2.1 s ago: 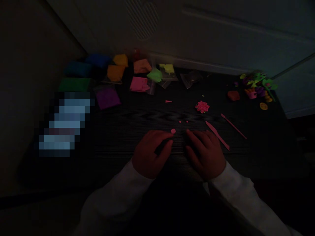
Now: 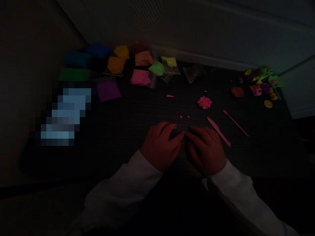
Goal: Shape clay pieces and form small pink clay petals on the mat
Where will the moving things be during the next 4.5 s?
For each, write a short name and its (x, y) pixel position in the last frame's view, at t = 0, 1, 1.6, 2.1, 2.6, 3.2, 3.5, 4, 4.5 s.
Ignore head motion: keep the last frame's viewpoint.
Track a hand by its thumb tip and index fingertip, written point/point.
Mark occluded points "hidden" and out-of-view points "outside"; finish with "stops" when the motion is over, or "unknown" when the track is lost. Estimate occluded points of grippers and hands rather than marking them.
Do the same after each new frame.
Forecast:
right hand: (191, 145)/(185, 133) (192, 146)/(186, 135) (191, 146)/(185, 134) (190, 147)/(185, 134) (192, 145)/(188, 134) (191, 146)/(187, 134) (191, 145)/(187, 134) (191, 144)/(187, 133) (195, 137)/(190, 128)

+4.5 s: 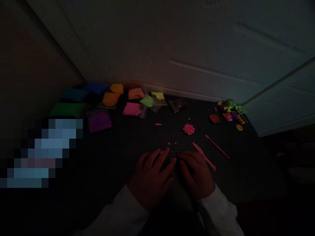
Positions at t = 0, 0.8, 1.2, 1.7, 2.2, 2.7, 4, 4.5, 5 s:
left hand: (173, 176)/(176, 160) (174, 179)/(178, 161) (174, 180)/(177, 164) (173, 179)/(176, 164) (175, 180)/(176, 161) (160, 167)/(160, 150) (162, 152)/(162, 149) (163, 151)/(164, 148) (164, 151)/(165, 148)
right hand: (183, 163)/(179, 155) (186, 161)/(180, 156) (187, 159)/(181, 154) (187, 158)/(181, 153) (186, 160)/(180, 156) (181, 171)/(174, 160) (189, 164)/(183, 153) stops

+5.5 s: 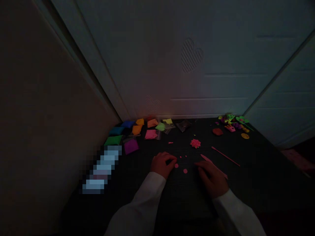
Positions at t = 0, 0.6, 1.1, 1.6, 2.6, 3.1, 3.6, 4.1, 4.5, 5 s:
small pink clay disc: (176, 166) (176, 166) (176, 166) (177, 166) (175, 175) (174, 176) (174, 174) (174, 175) (173, 177) (175, 174)
left hand: (175, 160)/(177, 160) (169, 161)/(170, 159) (174, 165)/(175, 164) (177, 165)/(177, 163) (174, 173)/(174, 166) (169, 174)/(171, 170) (166, 179)/(174, 173) (171, 177)/(173, 172) (173, 177)/(173, 176) (174, 174)/(174, 173)

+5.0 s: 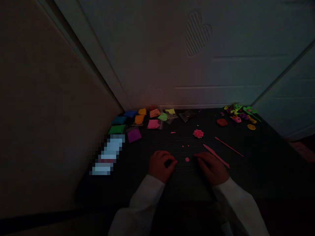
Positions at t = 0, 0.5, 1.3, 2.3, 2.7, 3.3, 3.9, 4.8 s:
left hand: (174, 162)/(174, 161) (169, 160)/(174, 158) (173, 161)/(174, 159) (170, 160)/(173, 157) (170, 166)/(174, 159) (172, 166)/(176, 159) (171, 166)/(177, 159) (167, 167)/(174, 159)

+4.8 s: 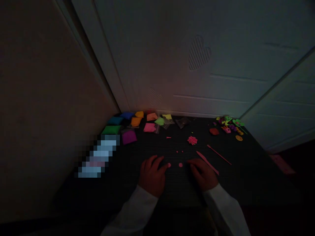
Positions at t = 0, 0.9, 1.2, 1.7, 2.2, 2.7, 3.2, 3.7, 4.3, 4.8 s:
left hand: (162, 172)/(170, 164) (170, 174)/(172, 164) (171, 174)/(173, 162) (171, 177)/(172, 162) (173, 182)/(171, 161) (173, 184)/(173, 162) (173, 182)/(170, 160) (172, 179)/(168, 158) (169, 176)/(166, 158) (168, 175)/(167, 158)
right hand: (193, 167)/(188, 162) (192, 167)/(187, 163) (192, 168)/(187, 163) (192, 168)/(187, 163) (192, 167)/(187, 161) (192, 167)/(189, 158) (192, 167)/(188, 160) (183, 179)/(181, 161) (182, 179)/(180, 166) (184, 176)/(181, 162)

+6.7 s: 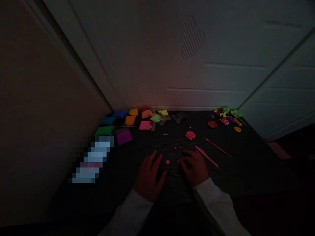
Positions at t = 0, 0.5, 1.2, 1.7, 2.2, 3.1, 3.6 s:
small pink clay disc: (179, 162) (179, 162) (179, 162) (179, 162) (174, 161) (172, 162) (171, 164)
left hand: (163, 172)/(162, 156) (164, 172)/(162, 156) (164, 172)/(163, 156) (164, 172)/(162, 156) (174, 170)/(171, 158) (169, 166)/(171, 162) (170, 167)/(171, 162)
right hand: (182, 161)/(180, 159) (182, 161)/(180, 159) (182, 161)/(180, 160) (182, 161)/(180, 160) (178, 161)/(176, 161) (176, 166)/(174, 161) (177, 164)/(174, 163)

